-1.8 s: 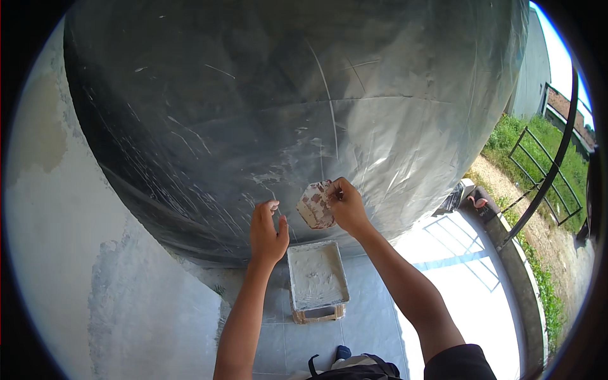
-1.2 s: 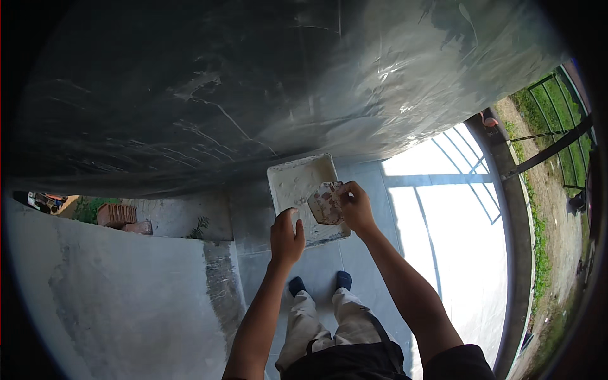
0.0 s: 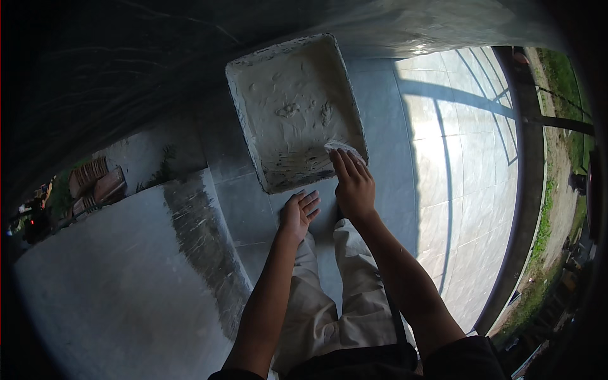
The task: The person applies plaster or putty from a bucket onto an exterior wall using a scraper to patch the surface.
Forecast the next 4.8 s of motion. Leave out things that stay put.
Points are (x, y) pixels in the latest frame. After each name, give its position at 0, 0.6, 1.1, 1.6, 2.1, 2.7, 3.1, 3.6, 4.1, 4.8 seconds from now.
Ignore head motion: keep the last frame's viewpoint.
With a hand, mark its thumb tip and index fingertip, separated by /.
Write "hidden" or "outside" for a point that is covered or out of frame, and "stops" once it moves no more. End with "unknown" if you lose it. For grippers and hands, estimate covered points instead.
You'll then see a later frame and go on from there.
plaster-stained red and white scraper: (346, 153) (348, 149) (345, 149) (323, 161) (323, 124) (315, 124) (310, 136) (307, 157) (311, 158) (300, 148)
left hand: (300, 192)/(308, 190) (299, 190)/(307, 186) (293, 193)/(303, 188) (291, 191)/(302, 184) (293, 197)/(302, 192) (291, 194)/(301, 187) (291, 191)/(302, 182) (293, 193)/(303, 183) (289, 191)/(302, 181) (270, 201)/(275, 196)
right hand: (342, 173)/(334, 151) (338, 165)/(336, 143) (333, 163)/(332, 143) (335, 171)/(322, 150) (338, 123)/(317, 108) (326, 115)/(305, 105) (319, 130)/(298, 114) (316, 149)/(293, 134) (317, 147)/(293, 140) (300, 136)/(288, 123)

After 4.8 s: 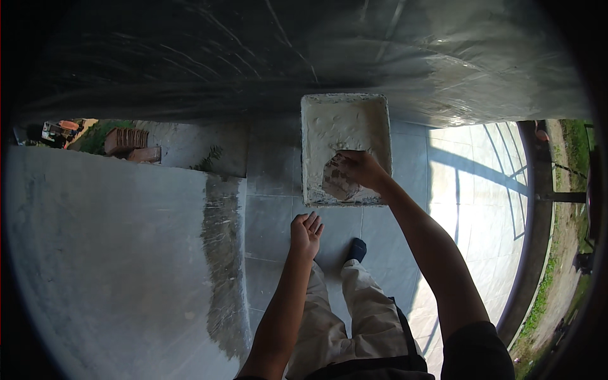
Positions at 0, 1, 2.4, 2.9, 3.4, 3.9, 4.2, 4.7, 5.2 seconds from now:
plaster-stained red and white scraper: (340, 178) (129, 225) hidden hidden hidden hidden hidden hidden hidden
left hand: (304, 214)/(307, 212) (125, 250)/(134, 226) unknown
right hand: (343, 168)/(336, 156) (133, 211)/(126, 206) unknown

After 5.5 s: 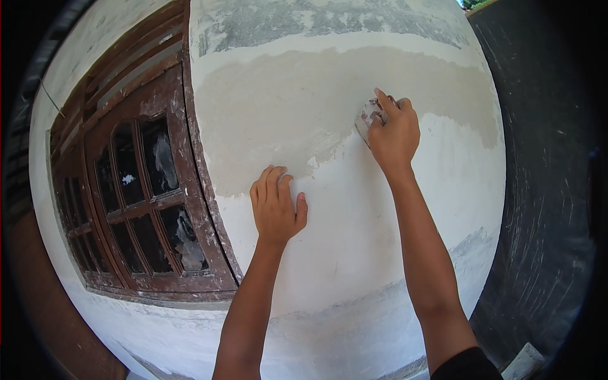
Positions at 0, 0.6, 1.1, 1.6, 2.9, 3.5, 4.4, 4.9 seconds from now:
plaster-stained red and white scraper: (373, 119) (349, 122) (359, 117) (315, 141) (363, 135) (353, 132) (366, 120) (361, 135)
right hand: (360, 124)/(356, 98) (357, 121)/(354, 92) (364, 120)/(362, 94) (326, 138)/(319, 111) (367, 138)/(366, 109) (346, 134)/(346, 106) (366, 123)/(368, 95) (363, 135)/(362, 110)

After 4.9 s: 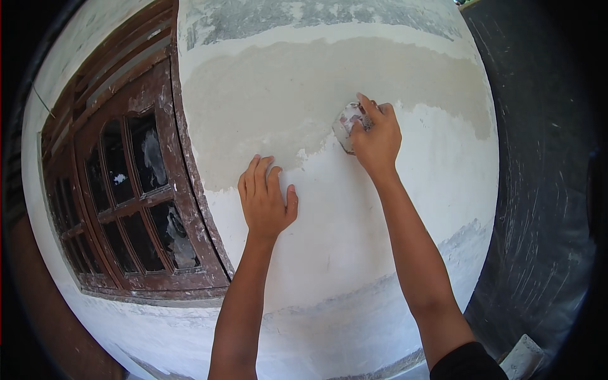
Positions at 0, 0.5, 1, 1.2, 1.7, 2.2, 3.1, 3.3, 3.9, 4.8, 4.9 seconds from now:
plaster-stained red and white scraper: (351, 126) (331, 141) (333, 139) (353, 133) (365, 127) (372, 137) (485, 189) (520, 200) (570, 245) hidden hidden
left hand: (289, 186)/(278, 168) (288, 187)/(277, 169) (288, 186)/(277, 169) (288, 187)/(277, 168) (287, 186)/(276, 168) (291, 189)/(286, 171) (461, 202)/(450, 184) (502, 209)/(491, 192) (551, 243)/(551, 231) (541, 330)/(544, 323) (535, 340)/(538, 333)
right hand: (354, 127)/(352, 101) (346, 138)/(342, 110) (350, 132)/(351, 106) (357, 132)/(361, 106) (360, 128)/(368, 102) (384, 134)/(388, 110) (497, 182)/(496, 163) (531, 195)/(531, 176) (578, 243)/(581, 225) unknown

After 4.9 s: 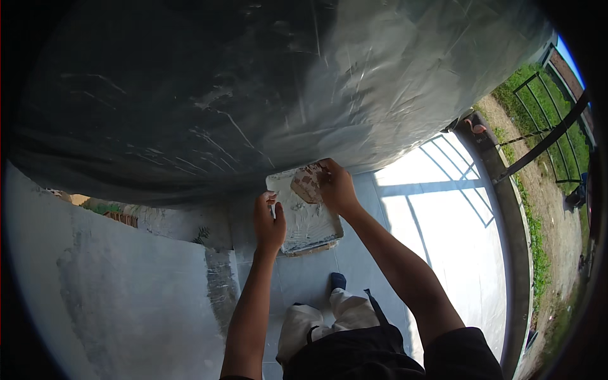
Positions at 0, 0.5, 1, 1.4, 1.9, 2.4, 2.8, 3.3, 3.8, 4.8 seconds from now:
plaster-stained red and white scraper: (310, 182) (332, 220) (329, 236) (332, 229) (332, 230) (331, 231) (326, 245) (334, 231) (335, 234) (328, 224)
left hand: (279, 205)/(273, 195) (302, 242)/(297, 230) (302, 261)/(303, 259) (293, 256)/(300, 261) (291, 254)/(303, 256) (290, 254)/(302, 254) (289, 253)/(303, 253) (292, 254)/(304, 259) stops
right hand: (321, 175)/(319, 165) (338, 222)/(332, 215) (327, 244)/(320, 234) (327, 238)/(325, 226) (324, 239)/(323, 227) (322, 240)/(322, 228) (318, 252)/(317, 241) (327, 238)/(328, 225) (324, 239)/(329, 227) (335, 225)/(326, 215)

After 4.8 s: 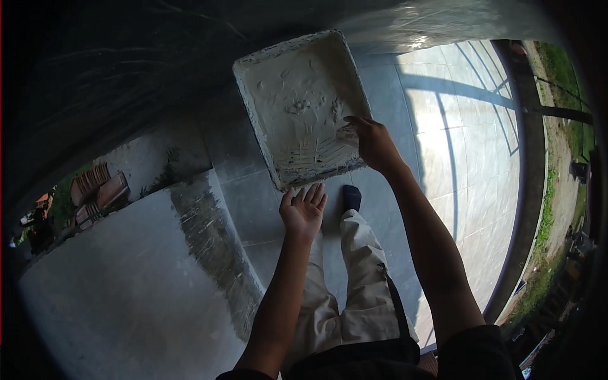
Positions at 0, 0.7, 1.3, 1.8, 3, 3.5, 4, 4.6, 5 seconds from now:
plaster-stained red and white scraper: (350, 136) (330, 128) (303, 132) (307, 135) (313, 152) (280, 193) (194, 303) outside hidden
left hand: (290, 187)/(305, 188) (290, 191)/(306, 190) (290, 191)/(307, 189) (291, 190)/(308, 187) (283, 200)/(293, 199) (239, 231)/(250, 216) (183, 333)/(181, 305) outside unknown
right hand: (361, 138)/(346, 121) (336, 121)/(318, 111) (305, 121)/(288, 111) (315, 131)/(295, 113) (319, 139)/(308, 122) (293, 184)/(274, 173) (197, 300)/(185, 288) outside unknown

